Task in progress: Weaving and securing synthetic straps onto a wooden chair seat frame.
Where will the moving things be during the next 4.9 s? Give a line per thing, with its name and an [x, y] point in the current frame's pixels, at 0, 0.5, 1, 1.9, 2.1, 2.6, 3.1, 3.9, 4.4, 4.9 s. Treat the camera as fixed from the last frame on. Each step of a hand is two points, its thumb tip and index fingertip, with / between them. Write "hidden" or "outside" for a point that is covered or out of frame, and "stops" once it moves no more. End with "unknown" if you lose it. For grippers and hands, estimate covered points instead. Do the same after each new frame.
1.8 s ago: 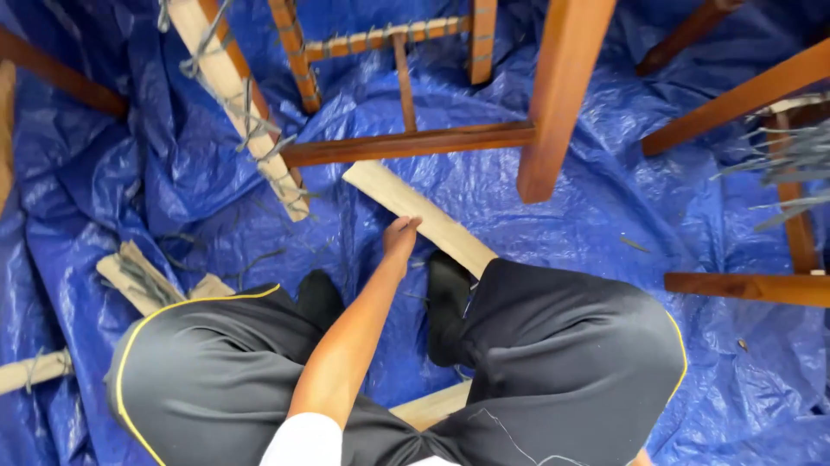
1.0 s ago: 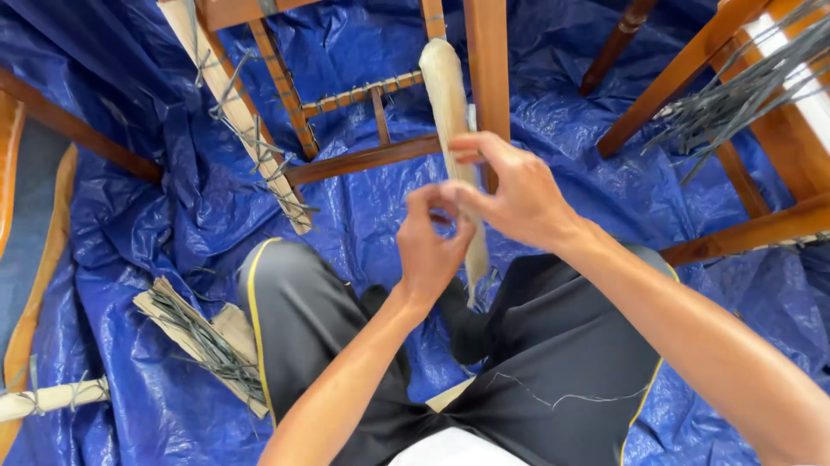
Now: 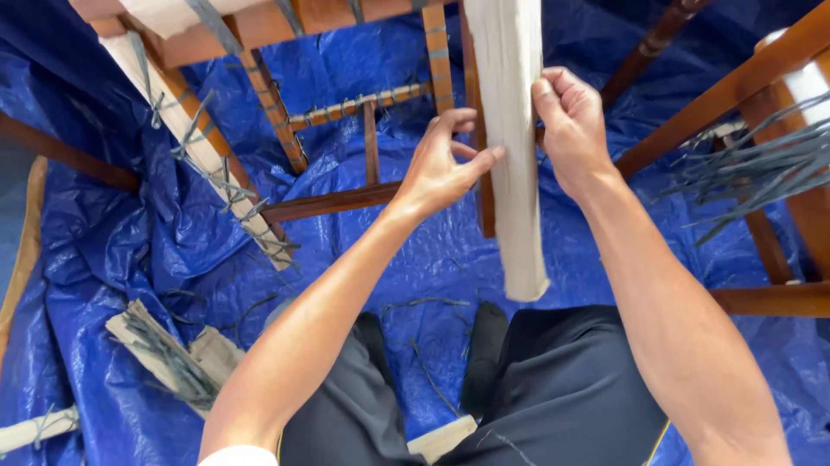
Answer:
long beige cardboard strip: [511, 123] [494, 89] [490, 114] [488, 118] [487, 120] [487, 125] [489, 130] stops
gray synthetic tie strap: [539, 84] [593, 68] [699, 101] hidden hidden hidden hidden hidden hidden [515, 165]
left hand: [502, 153]/[475, 115] [496, 102]/[488, 103] [484, 99]/[469, 102] [484, 97]/[465, 92] [482, 98]/[462, 91] [481, 102]/[461, 96] [481, 103]/[462, 94] [487, 150]/[463, 120] [487, 148]/[465, 117] [457, 149]/[465, 125]
right hand: [539, 84]/[525, 87] [603, 55]/[593, 54] [709, 98]/[695, 88] [501, 145]/[504, 154] [500, 149]/[507, 146] [492, 151]/[502, 144] [495, 152]/[504, 142] [494, 153]/[506, 131] [481, 171]/[499, 154] [479, 170]/[492, 151]

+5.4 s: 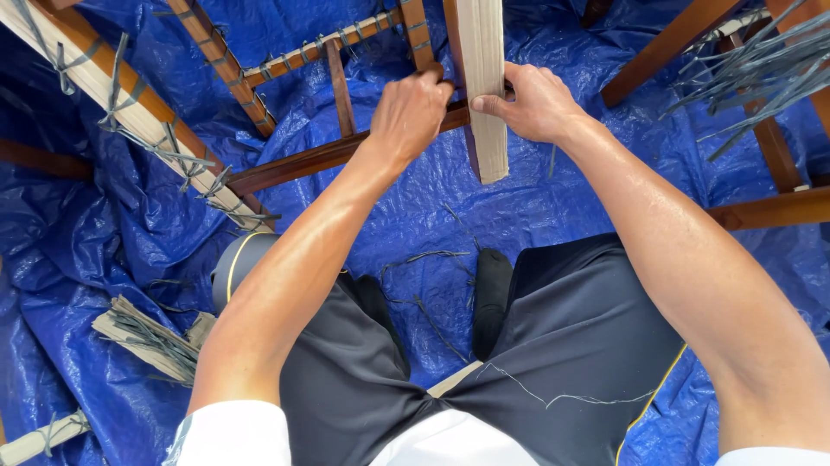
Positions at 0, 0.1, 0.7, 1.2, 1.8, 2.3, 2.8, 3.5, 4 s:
gray synthetic tie strap: [508, 93] [507, 90] [484, 92] [500, 93] [509, 98] [473, 94] [479, 94] [491, 103] [474, 101]
left hand: [431, 99]/[432, 103] [437, 100]/[437, 105] [460, 114]/[465, 106] [475, 121]/[469, 115] [474, 119]/[468, 116] [473, 121]/[468, 117] [481, 126]/[472, 120] [500, 102]/[482, 98] [446, 103]/[462, 89]
right hand: [472, 105]/[487, 84] [472, 105]/[489, 87] [476, 96]/[510, 78] [536, 93]/[502, 85] [530, 105]/[500, 92] [491, 103]/[495, 96] [486, 98]/[483, 89] [477, 110]/[472, 99] [468, 107]/[467, 105]

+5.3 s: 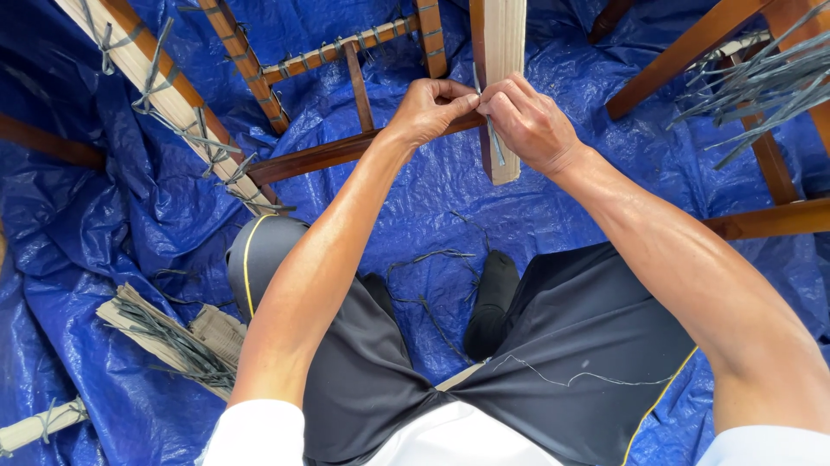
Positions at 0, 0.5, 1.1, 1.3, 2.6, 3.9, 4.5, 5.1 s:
left hand: [480, 98]/[478, 101] [475, 98]/[468, 105] [457, 95]/[445, 102] [468, 100]/[454, 108] [486, 104]/[489, 94] [487, 93]/[483, 90] stops
right hand: [490, 111]/[492, 109] [496, 121]/[497, 117] [508, 111]/[511, 106] [503, 97]/[505, 92] [495, 102]/[495, 99] [494, 92]/[495, 84] [494, 99]/[504, 92] [495, 93]/[500, 85]

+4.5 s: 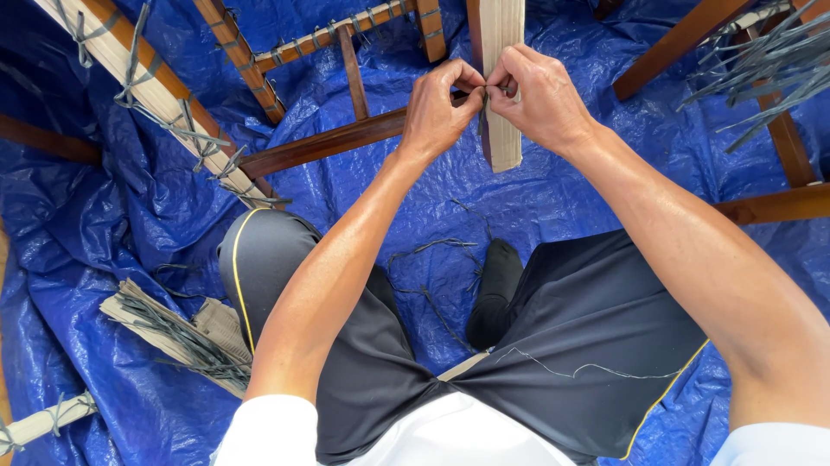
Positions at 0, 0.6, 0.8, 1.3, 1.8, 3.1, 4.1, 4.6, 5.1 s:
gray synthetic tie strap: [488, 87] [488, 85] [487, 88] [491, 85] [492, 87] [488, 83] [488, 91] [498, 88] [539, 85]
left hand: [485, 88]/[481, 85] [484, 87]/[479, 83] [484, 85]/[481, 82] [484, 90]/[480, 86] [487, 88]/[482, 84] [478, 79]/[481, 69] [479, 83]/[476, 83] [461, 74]/[461, 69] [559, 200]/[551, 176]
right hand: [489, 90]/[499, 83] [489, 83]/[494, 76] [491, 82]/[496, 79] [490, 91]/[500, 80] [496, 84]/[504, 75] [490, 79]/[498, 74] [500, 95]/[510, 89] [517, 94]/[530, 82] [681, 106]/[675, 120]

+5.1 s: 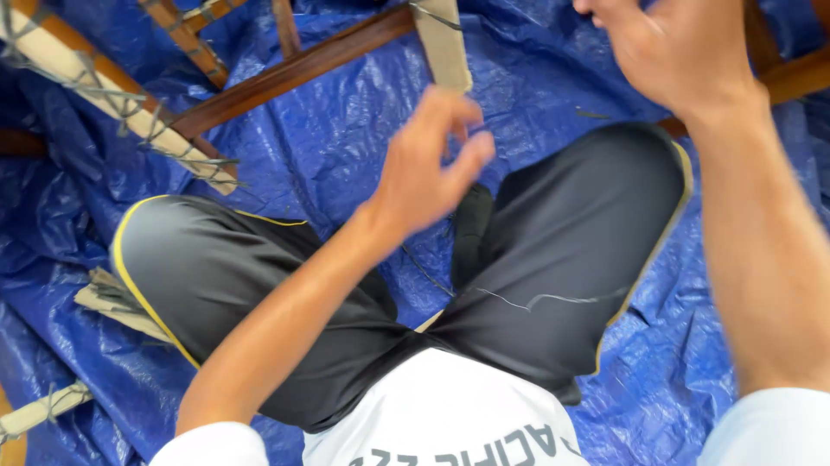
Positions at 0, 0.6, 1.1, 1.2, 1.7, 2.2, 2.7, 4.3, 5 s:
gray synthetic tie strap: hidden hidden hidden hidden hidden [418, 234] [427, 258] [399, 194] [414, 65]
tangled bunch of gray straps: hidden hidden [482, 220] [470, 223] [452, 226] [445, 214] [429, 191] [431, 181] [431, 181]
left hand: [481, 137]/[468, 113] [374, 192]/[379, 206] [414, 245]/[377, 236] [424, 251]/[383, 244] [465, 277]/[458, 272] [416, 241]/[407, 241] [423, 265]/[423, 271] [387, 187]/[390, 197] [422, 74]/[412, 73]
right hand: [590, 17]/[588, 34] [594, 267]/[588, 258] [509, 235]/[517, 212] [490, 235]/[498, 212] [479, 243]/[475, 229] [460, 281]/[466, 274] [450, 225]/[448, 225] [664, 195]/[653, 187] [413, 78]/[426, 80]

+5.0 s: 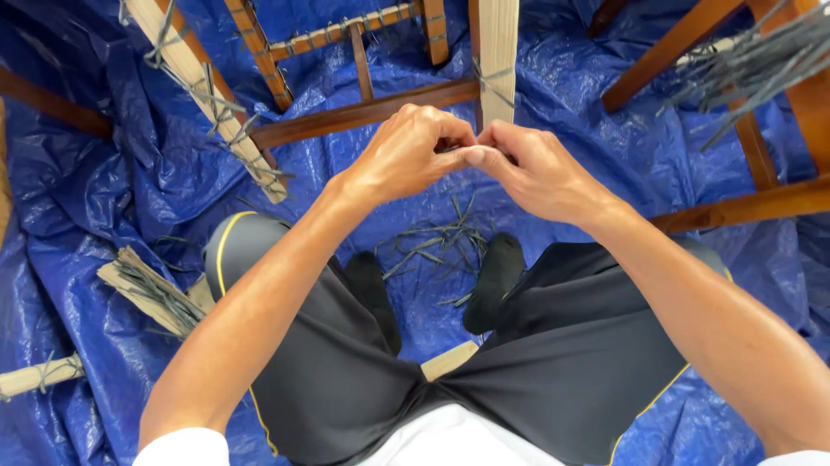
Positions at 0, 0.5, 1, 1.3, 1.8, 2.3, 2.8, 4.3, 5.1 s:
gray synthetic tie strap: [475, 145] outside [539, 16] [532, 42] [525, 28] [489, 40] [510, 47] [489, 50] [478, 64]
left hand: [481, 155]/[471, 150] [423, 57]/[422, 65] [482, 40]/[488, 28] [462, 47]/[462, 56] [449, 41]/[448, 46] [471, 71]/[465, 74] [510, 55]/[502, 54] [475, 55]/[472, 51] [474, 41]/[469, 69]
right hand: [474, 156]/[482, 158] outside/[670, 18] [536, 8]/[530, 14] [560, 36]/[551, 34] [533, 37]/[519, 35] [511, 38]/[501, 33] [498, 49]/[495, 40] [493, 44]/[491, 35] [487, 57]/[492, 45]

